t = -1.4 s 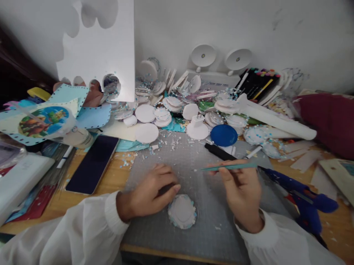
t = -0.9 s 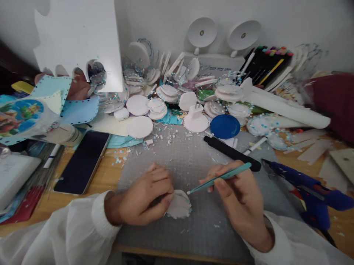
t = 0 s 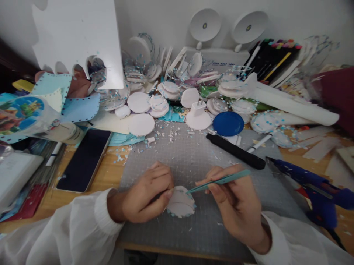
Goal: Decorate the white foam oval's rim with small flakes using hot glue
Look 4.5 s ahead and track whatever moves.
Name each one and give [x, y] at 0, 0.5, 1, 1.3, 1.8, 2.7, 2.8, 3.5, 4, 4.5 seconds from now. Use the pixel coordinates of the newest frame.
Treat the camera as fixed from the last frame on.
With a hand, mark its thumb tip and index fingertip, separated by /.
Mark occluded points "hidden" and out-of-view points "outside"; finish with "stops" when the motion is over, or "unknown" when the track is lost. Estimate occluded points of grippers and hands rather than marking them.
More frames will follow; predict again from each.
white foam oval with decorated rim: [181, 202] [180, 203] [180, 204] [180, 202] [180, 206] [178, 207] stops
teal tweezers: [220, 182] [218, 178] [211, 176] [210, 176] [207, 174] [212, 165] [212, 171] [213, 176] [211, 173] [212, 177]
left hand: [171, 191]/[168, 202] [172, 192]/[167, 202] [174, 193]/[167, 203] [174, 190]/[166, 202] [170, 187]/[163, 199] [171, 184]/[163, 198] [170, 183]/[163, 196] [169, 189]/[162, 201] stops
right hand: [212, 183]/[213, 182] [212, 179]/[213, 176] [207, 176]/[207, 175] [206, 175]/[206, 174] [206, 171]/[205, 172] [215, 161]/[213, 163] [213, 168]/[211, 167] [210, 178]/[210, 174] [213, 173]/[212, 169] [211, 177]/[210, 174]

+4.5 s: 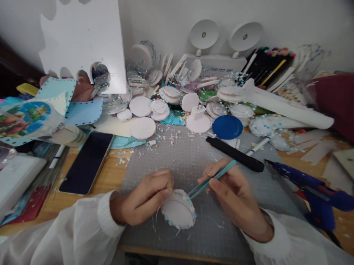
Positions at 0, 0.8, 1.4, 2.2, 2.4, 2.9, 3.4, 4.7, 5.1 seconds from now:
white foam oval with decorated rim: [179, 209] [183, 215] stops
teal tweezers: [212, 179] [214, 163] [203, 175] [237, 148] [222, 139] [181, 139] [190, 135] [204, 177] [214, 177]
left hand: [171, 190]/[163, 203] [177, 199]/[171, 204] [171, 187]/[171, 175] [163, 172]/[159, 179] [163, 172]/[158, 181] [174, 192]/[165, 190] [176, 191]/[160, 210] [176, 184]/[177, 181] [171, 176]/[173, 179]
right hand: [212, 179]/[210, 176] [217, 165]/[218, 160] [204, 180]/[209, 175] [238, 151]/[241, 147] [216, 140]/[217, 137] [174, 140]/[174, 139] [179, 135]/[182, 137] [203, 176]/[205, 177] [214, 178]/[217, 176]

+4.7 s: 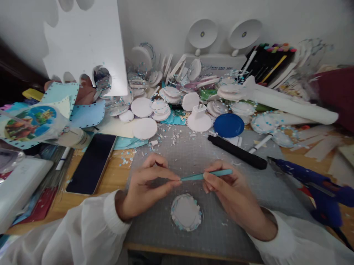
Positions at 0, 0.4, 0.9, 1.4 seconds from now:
teal tweezers: [206, 175] [216, 175] [215, 178] [216, 174]
left hand: [179, 182]/[180, 180] [174, 175]/[176, 178] [177, 177]/[178, 179] [180, 180]/[182, 181]
right hand: [206, 174]/[207, 175] [216, 175]/[219, 173] [212, 178]/[216, 178] [215, 172]/[219, 174]

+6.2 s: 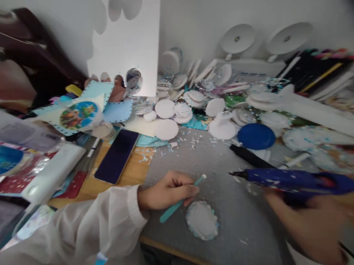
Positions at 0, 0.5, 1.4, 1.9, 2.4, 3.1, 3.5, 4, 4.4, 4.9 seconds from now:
white foam oval with decorated rim: [202, 220] [202, 220] [202, 220] [202, 220] [202, 220] [202, 220] [205, 219] [210, 220] [209, 216] [208, 214]
teal tweezers: [180, 201] [186, 204] [187, 205] [184, 208] [191, 208] [244, 199] [272, 180] [273, 185] [269, 194] [256, 195]
blue hot glue gun: [301, 184] [270, 185] [264, 189] outside outside outside stops
small white flake: [204, 176] [208, 180] [209, 182] [201, 172] [198, 167] [209, 173] [229, 184] [229, 193] [225, 201] hidden
left hand: [199, 189]/[183, 205] [208, 194]/[186, 210] [206, 197]/[185, 211] [200, 187]/[193, 207] [202, 183]/[203, 202] [201, 183]/[197, 202] [202, 204]/[198, 201] [206, 205]/[200, 212] [207, 198]/[196, 206] [205, 199]/[196, 208]
right hand: [262, 186]/[288, 214] [258, 187]/[269, 209] [252, 188]/[261, 195] outside [336, 233]/[340, 217] [233, 193]/[222, 190] [260, 179]/[268, 183] [262, 186]/[269, 188] [253, 195]/[262, 196] [239, 199]/[247, 198]

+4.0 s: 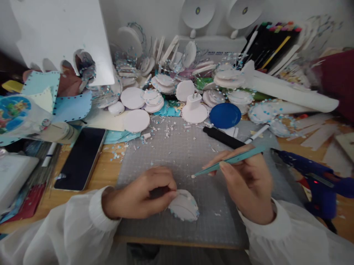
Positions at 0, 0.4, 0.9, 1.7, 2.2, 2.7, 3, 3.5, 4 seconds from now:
teal tweezers: [230, 161] [225, 170] [216, 174] [210, 167] [207, 167] [224, 148] [237, 145] [212, 135] [207, 133]
small white flake: [193, 177] [187, 186] hidden hidden hidden hidden hidden hidden hidden
left hand: [176, 193]/[171, 201] [176, 186]/[167, 197] [175, 188]/[167, 198] [174, 189]/[167, 199] [175, 189]/[167, 201] [176, 189]/[172, 199] [176, 190]/[174, 196] [176, 191]/[178, 193] [173, 188]/[182, 181]
right hand: [222, 163]/[226, 165] [213, 175]/[218, 175] [203, 181]/[207, 179] [202, 171]/[204, 171] [200, 170]/[201, 170] [220, 149]/[221, 149] [223, 146]/[228, 145] [200, 135]/[202, 135] [198, 132]/[199, 135]

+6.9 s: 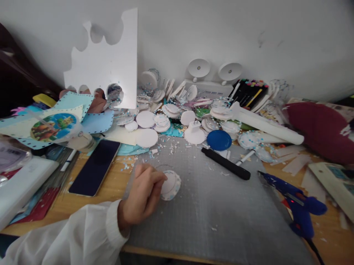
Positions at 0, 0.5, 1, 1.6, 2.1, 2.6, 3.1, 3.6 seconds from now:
white foam oval with decorated rim: [170, 185] [163, 174] [171, 205] [171, 205] [171, 205] [171, 205] [167, 202] [171, 191]
teal tweezers: hidden hidden hidden [222, 203] [217, 203] [217, 202] [230, 182] [228, 186]
small white flake: hidden hidden hidden [180, 194] [181, 195] [182, 194] [200, 175] [195, 176]
left hand: [159, 183]/[168, 184] [154, 167]/[159, 169] [169, 194]/[176, 199] [179, 191]/[181, 197] [181, 196]/[183, 200] [179, 194]/[182, 199] [171, 227]/[186, 187] [181, 217]/[182, 173]

